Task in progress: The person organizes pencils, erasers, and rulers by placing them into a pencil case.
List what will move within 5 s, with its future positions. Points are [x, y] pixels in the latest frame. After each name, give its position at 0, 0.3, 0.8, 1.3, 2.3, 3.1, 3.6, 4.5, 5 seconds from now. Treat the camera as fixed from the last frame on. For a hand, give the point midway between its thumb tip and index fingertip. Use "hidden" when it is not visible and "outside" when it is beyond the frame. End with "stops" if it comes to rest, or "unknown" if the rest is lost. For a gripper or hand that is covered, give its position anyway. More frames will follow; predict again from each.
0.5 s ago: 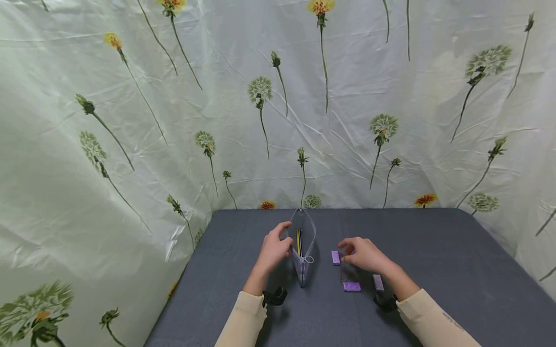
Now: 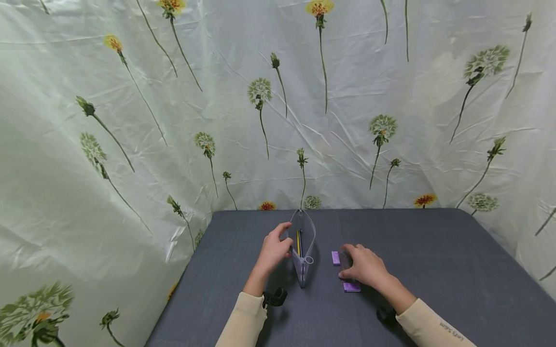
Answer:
clear plastic ruler: [346, 264] [346, 264] [348, 266] [348, 266] [333, 238] [313, 234] [307, 240] hidden hidden
right hand: [340, 264] [343, 264] [344, 263] [348, 257] [330, 223] [312, 219] [308, 226] [314, 219] [327, 227]

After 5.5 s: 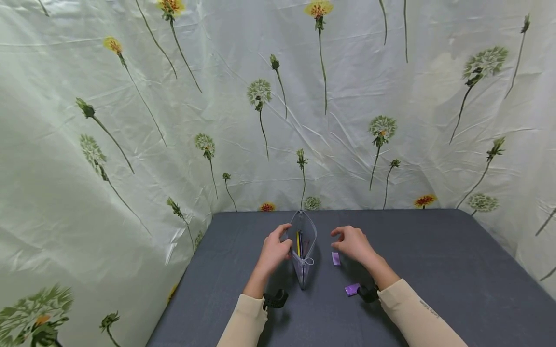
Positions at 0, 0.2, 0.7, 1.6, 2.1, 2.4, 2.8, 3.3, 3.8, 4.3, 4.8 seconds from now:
purple eraser: [335, 258] [335, 258] [335, 258] [335, 255] [335, 244] [334, 239] [326, 231] [310, 231] [302, 239] [301, 251] [301, 251]
right hand: [330, 243] [331, 249] [330, 261] [331, 259] [330, 247] [327, 241] [319, 233] [303, 235] [297, 238] [308, 229] [320, 235]

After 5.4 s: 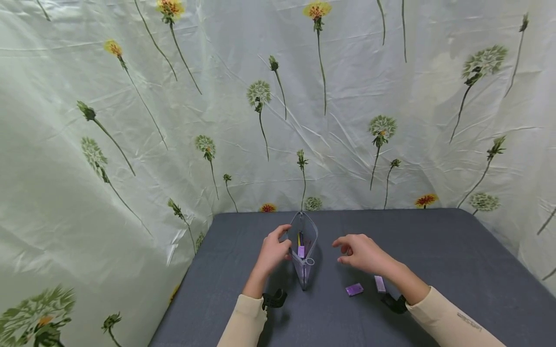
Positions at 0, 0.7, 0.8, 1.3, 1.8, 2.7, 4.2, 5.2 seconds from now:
purple eraser: [354, 289] [354, 289] [353, 289] [352, 290] [349, 289] [341, 268] [308, 222] [302, 242]
right hand: [333, 257] [345, 290] [346, 292] [348, 293] [346, 294] [338, 271] [303, 226] [296, 225]

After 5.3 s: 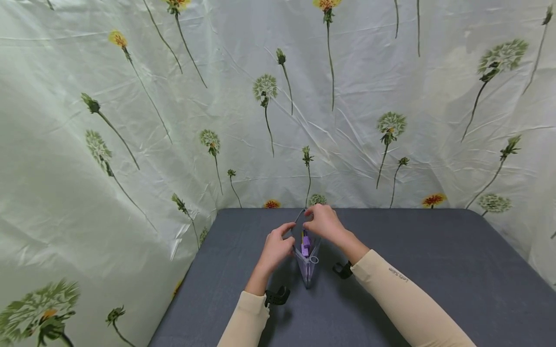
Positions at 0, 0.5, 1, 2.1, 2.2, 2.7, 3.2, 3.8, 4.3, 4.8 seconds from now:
right hand: [301, 222] [304, 219] [319, 221] [352, 239] [354, 241] [364, 251] [365, 259] [365, 260] [364, 260] [359, 257]

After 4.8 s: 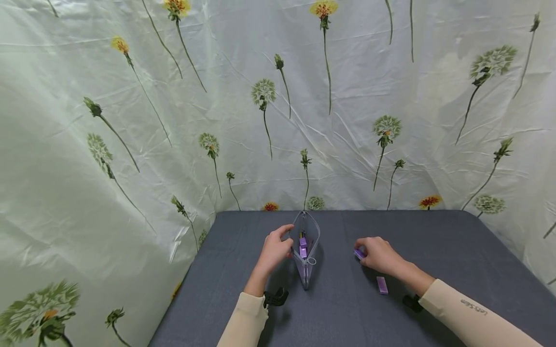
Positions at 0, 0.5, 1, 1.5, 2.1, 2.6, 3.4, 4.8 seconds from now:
purple eraser: [359, 254] [351, 247] [341, 240] [330, 233] [311, 231] [304, 235] [304, 245] [304, 245]
right hand: [357, 258] [348, 250] [338, 244] [326, 237] [308, 234] [302, 238] [306, 235] [359, 263]

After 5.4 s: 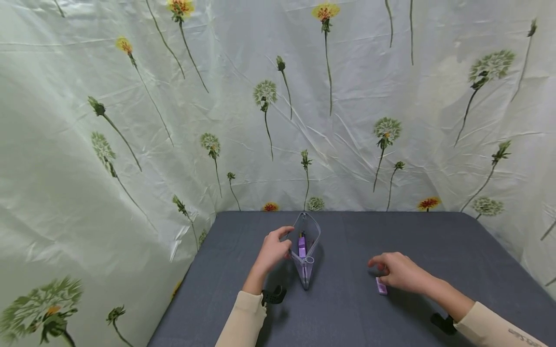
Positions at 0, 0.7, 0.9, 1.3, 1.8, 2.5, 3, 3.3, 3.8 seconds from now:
light purple eraser: [381, 286] [381, 284] [380, 284] [376, 277] [365, 259] [342, 233] [325, 230] [318, 234] [311, 233]
right hand: [372, 277] [373, 291] [373, 289] [370, 280] [360, 262] [337, 235] [319, 234] [312, 235] [306, 235]

